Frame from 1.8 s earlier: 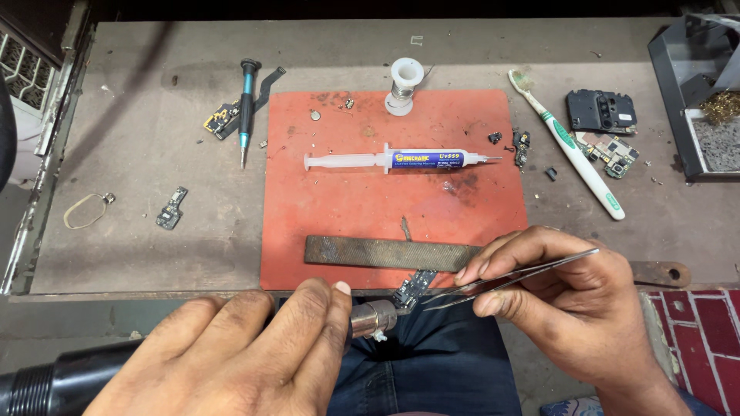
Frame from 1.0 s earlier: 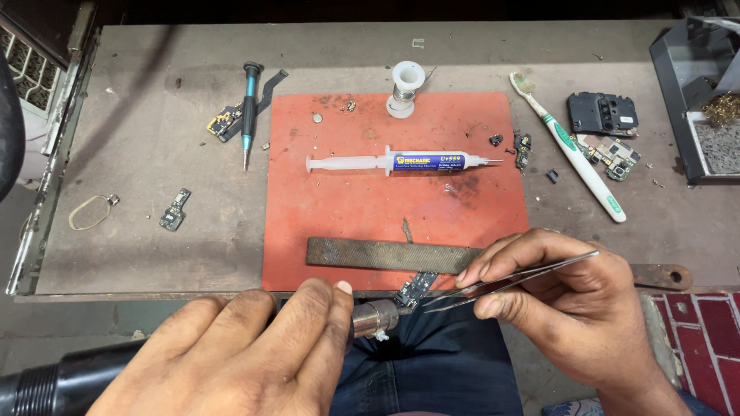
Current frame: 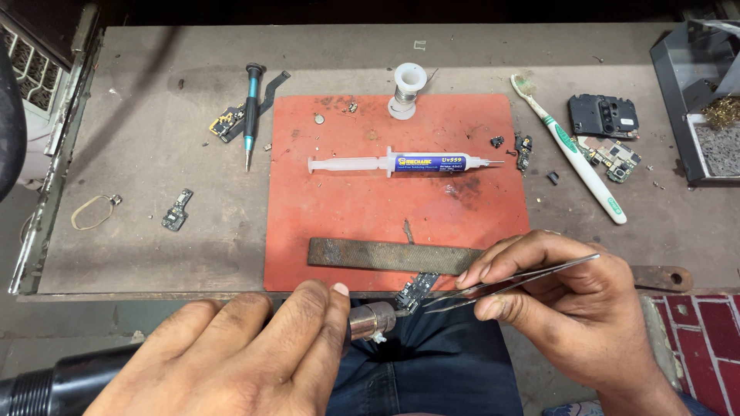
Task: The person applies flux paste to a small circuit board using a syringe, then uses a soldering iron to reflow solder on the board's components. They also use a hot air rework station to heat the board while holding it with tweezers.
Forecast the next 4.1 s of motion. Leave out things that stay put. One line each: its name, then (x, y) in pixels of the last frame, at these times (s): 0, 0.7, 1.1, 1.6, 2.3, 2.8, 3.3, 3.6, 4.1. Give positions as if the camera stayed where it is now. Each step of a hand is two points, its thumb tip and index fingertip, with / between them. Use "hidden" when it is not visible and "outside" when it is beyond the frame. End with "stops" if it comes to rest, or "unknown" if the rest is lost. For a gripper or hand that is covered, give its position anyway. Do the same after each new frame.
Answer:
right hand: (486, 306)/(490, 282) (484, 307)/(487, 283) (484, 306)/(486, 283) (482, 307)/(484, 285) (478, 309)/(477, 283) stops

